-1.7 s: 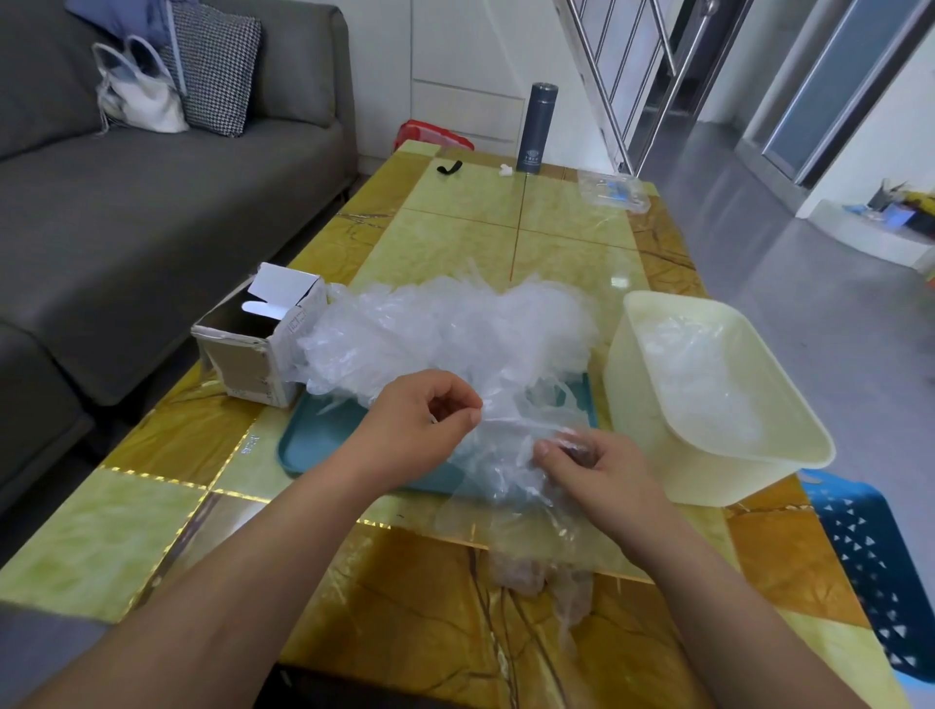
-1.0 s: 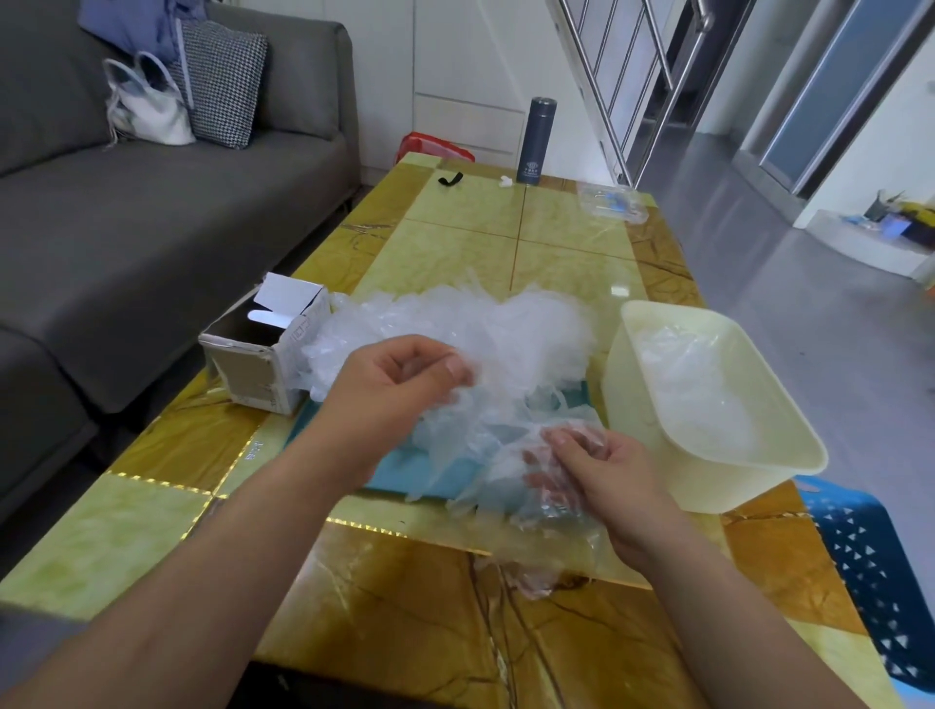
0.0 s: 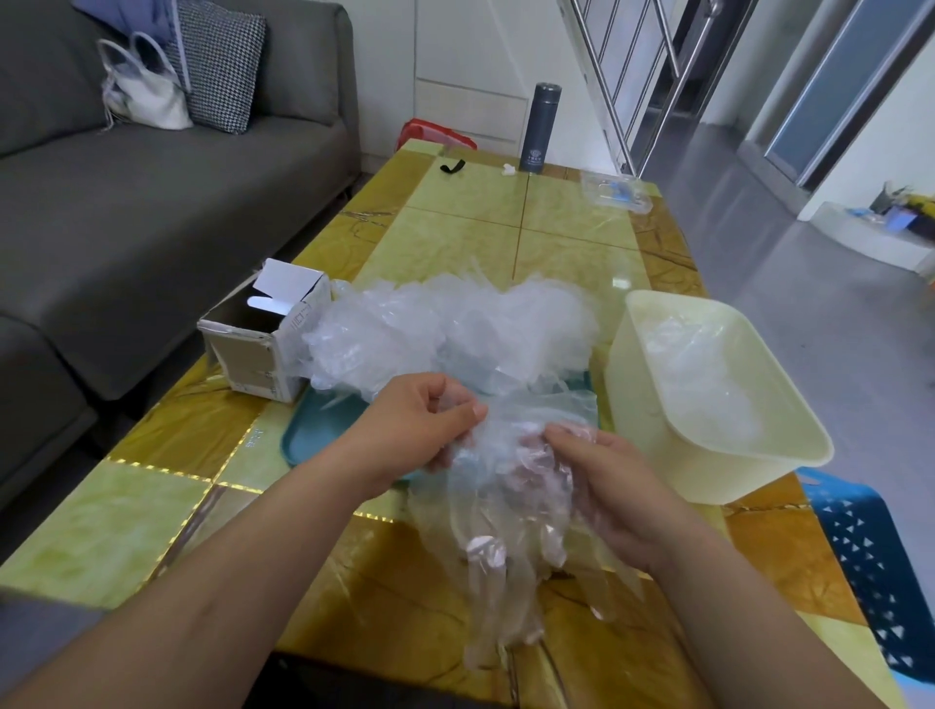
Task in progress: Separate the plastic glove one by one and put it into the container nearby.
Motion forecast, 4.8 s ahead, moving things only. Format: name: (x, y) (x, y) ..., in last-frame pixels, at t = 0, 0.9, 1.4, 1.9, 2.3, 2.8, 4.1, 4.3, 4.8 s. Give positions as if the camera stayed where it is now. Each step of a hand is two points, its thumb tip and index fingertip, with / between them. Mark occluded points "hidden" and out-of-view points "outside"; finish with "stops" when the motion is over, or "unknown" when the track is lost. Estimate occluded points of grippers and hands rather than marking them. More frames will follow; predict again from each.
clear plastic glove: (507, 504) (522, 502) (521, 454) (713, 362) (726, 399) (693, 400) hidden hidden hidden
clear plastic glove: hidden hidden hidden (558, 444) (558, 444) (558, 444) (543, 438) (545, 443) (543, 468)
left hand: (482, 402)/(474, 413) (495, 425)/(500, 446) (492, 409)/(495, 413) (651, 309)/(631, 342) (661, 321)/(639, 372) (557, 370)/(546, 387) (525, 393)/(526, 442) (556, 372)/(545, 410) (510, 411)/(518, 428)
right hand: (541, 428)/(516, 436) (543, 434)/(512, 438) (569, 398)/(546, 417) (744, 308)/(740, 323) (686, 343)/(680, 311) (687, 336)/(663, 325) (565, 408)/(581, 404) (568, 406)/(574, 413) (579, 383)/(537, 411)

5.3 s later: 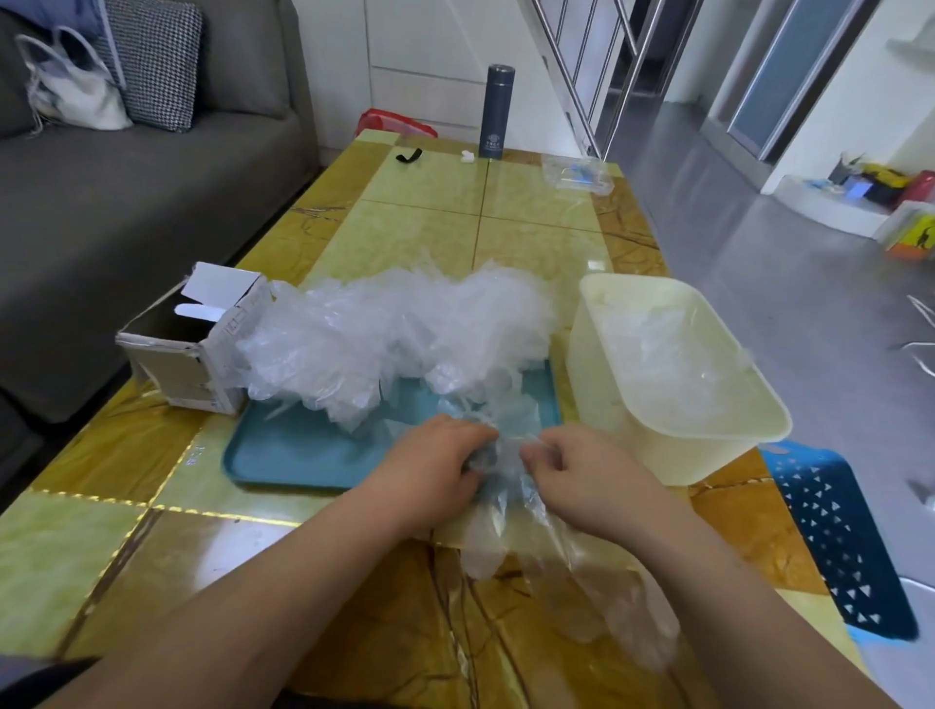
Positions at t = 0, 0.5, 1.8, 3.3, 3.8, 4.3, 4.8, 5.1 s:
clear plastic glove: (541, 526) (505, 482) (506, 477) (462, 508) (435, 474) (440, 491) (671, 360) (668, 337)
left hand: (474, 469)/(494, 448) (420, 369)/(422, 386) (426, 488)/(426, 480) (431, 374)/(447, 400) (399, 351)/(421, 376) (421, 345)/(457, 386) (619, 285)/(610, 326) (610, 336)/(605, 371)
right hand: (528, 447)/(555, 481) (519, 434)/(526, 469) (540, 400)/(517, 409) (485, 449)/(478, 467) (502, 559)/(480, 498) (495, 415)/(492, 436) (678, 283)/(668, 302) (709, 274)/(711, 291)

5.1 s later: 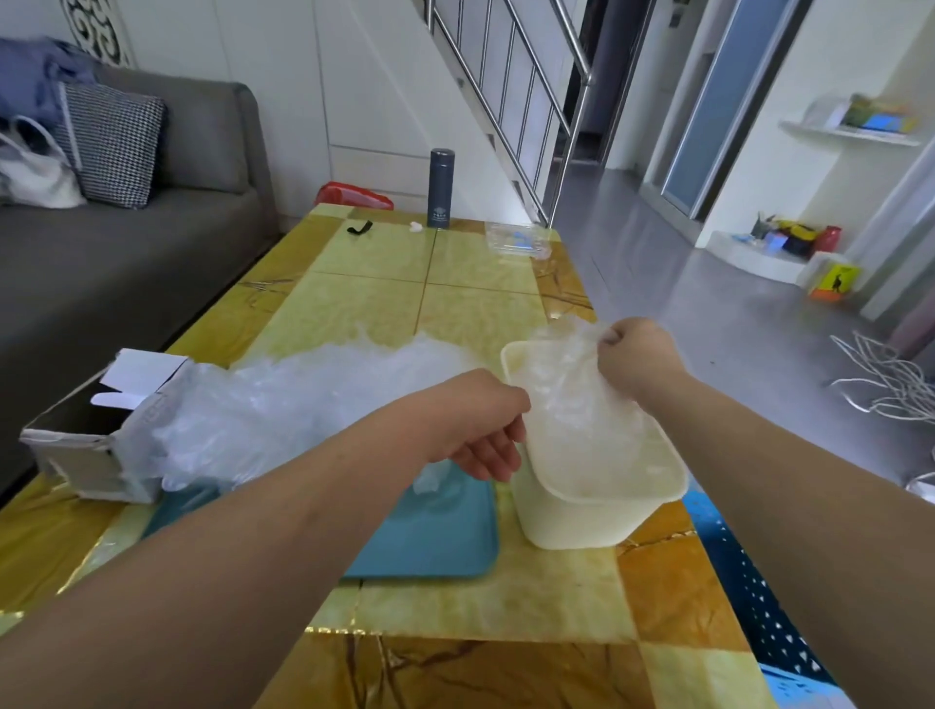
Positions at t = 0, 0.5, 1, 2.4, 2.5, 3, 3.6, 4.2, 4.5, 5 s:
clear plastic glove: (577, 402) (565, 415) (559, 445) hidden hidden hidden hidden hidden hidden hidden
clear plastic glove: hidden hidden hidden (404, 471) (394, 479) (385, 489) (354, 455) (355, 510) (384, 547) (393, 542)
left hand: (518, 406)/(516, 440) (516, 405)/(508, 442) (422, 403)/(419, 398) (361, 497)/(377, 487) (364, 488)/(367, 487) (359, 472)/(371, 471) (288, 425)/(313, 428) (355, 457)/(382, 481) (368, 457)/(390, 477) (301, 420)/(303, 435)
right hand: (610, 342)/(612, 358) (542, 448)/(536, 425) (548, 411)/(533, 381) (428, 503)/(428, 435) (423, 495)/(416, 461) (386, 510)/(397, 509) (353, 500)/(401, 425) (389, 469)/(397, 465) (417, 478)/(420, 473) (442, 471)/(438, 485)

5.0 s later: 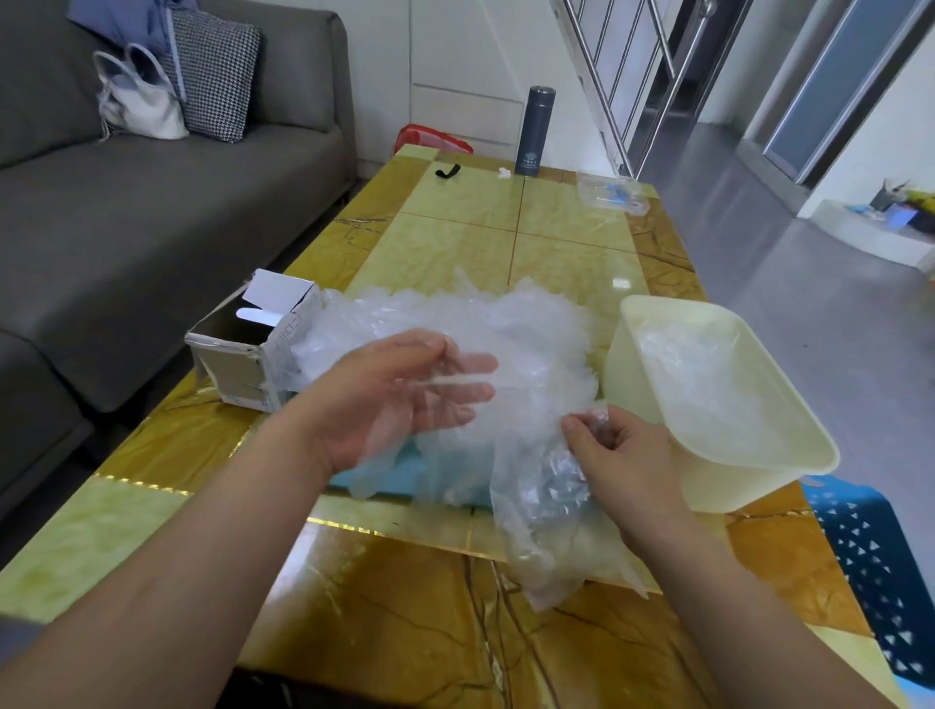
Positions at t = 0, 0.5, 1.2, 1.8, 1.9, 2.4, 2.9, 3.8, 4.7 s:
clear plastic glove: (526, 475) (526, 500) (534, 456) (635, 420) (655, 394) (707, 374) (679, 371) hidden hidden
clear plastic glove: hidden hidden hidden hidden hidden hidden hidden (508, 401) (530, 472)
left hand: (449, 347)/(454, 362) (497, 408)/(502, 414) (450, 474)/(449, 474) (588, 380)/(590, 383) (610, 355)/(609, 357) (647, 350)/(640, 365) (607, 320)/(597, 363) (470, 391)/(475, 385) (506, 422)/(500, 424)
right hand: (567, 415)/(562, 428) (542, 445)/(534, 443) (598, 375)/(567, 375) (664, 340)/(632, 348) (690, 345)/(669, 354) (729, 331)/(734, 317) (639, 393)/(639, 370) (539, 424)/(554, 367) (550, 428)/(538, 425)

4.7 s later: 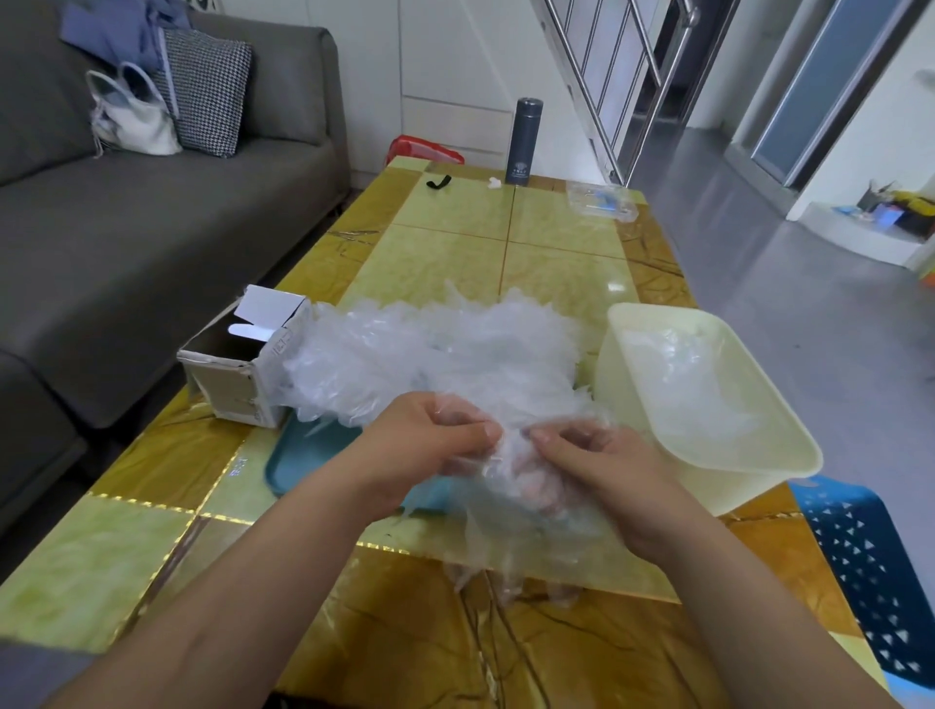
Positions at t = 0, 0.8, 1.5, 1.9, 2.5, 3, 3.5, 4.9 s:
clear plastic glove: (519, 482) (510, 530) (514, 481) (522, 502) (692, 355) (679, 389) (676, 407) hidden
clear plastic glove: hidden hidden hidden hidden hidden hidden (529, 419) (507, 458)
left hand: (494, 432)/(488, 435) (492, 434)/(493, 454) (445, 421)/(423, 459) (491, 443)/(484, 448) (643, 314)/(621, 340) (626, 347)/(613, 366) (498, 431)/(503, 387) (490, 408)/(495, 418)
right hand: (538, 438)/(527, 435) (530, 429)/(506, 435) (559, 418)/(539, 411) (556, 412)/(528, 415) (726, 331)/(722, 347) (647, 401)/(636, 366) (679, 390)/(656, 326) (567, 395)/(558, 398)

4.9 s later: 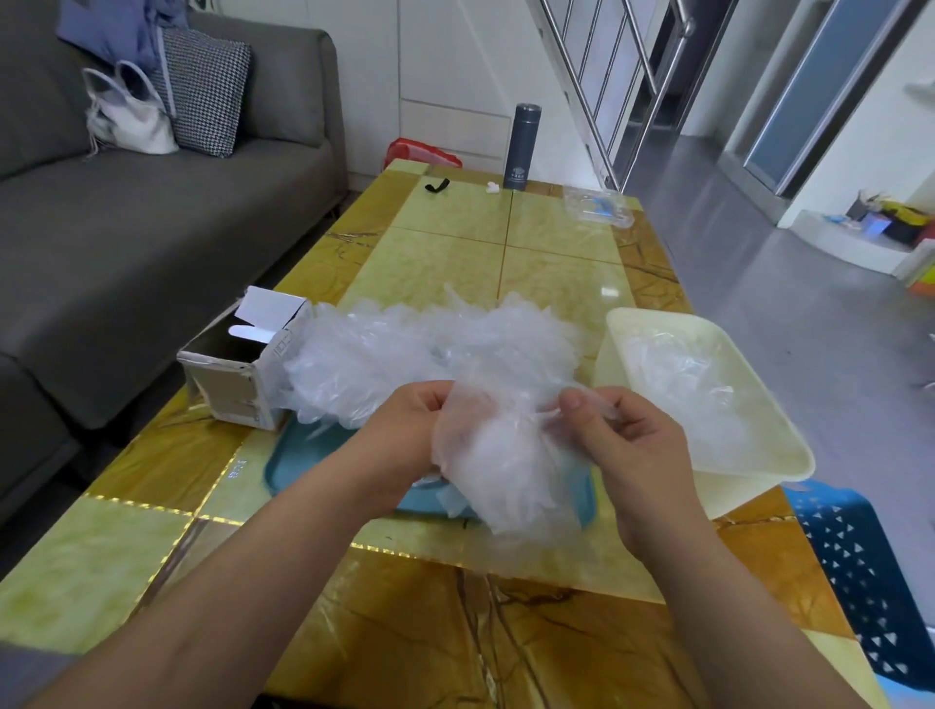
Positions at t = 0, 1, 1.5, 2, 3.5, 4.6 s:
clear plastic glove: (508, 460) (505, 501) (497, 523) (492, 513) (638, 409) (659, 391)
left hand: (493, 411)/(498, 421) (490, 458)/(482, 468) (498, 444)/(491, 471) (482, 438)/(464, 467) (613, 343)/(601, 358) (566, 399)/(550, 396)
right hand: (571, 399)/(560, 401) (541, 448)/(530, 442) (568, 403)/(505, 439) (522, 467)/(504, 446) (694, 362)/(685, 369) (650, 385)/(645, 370)

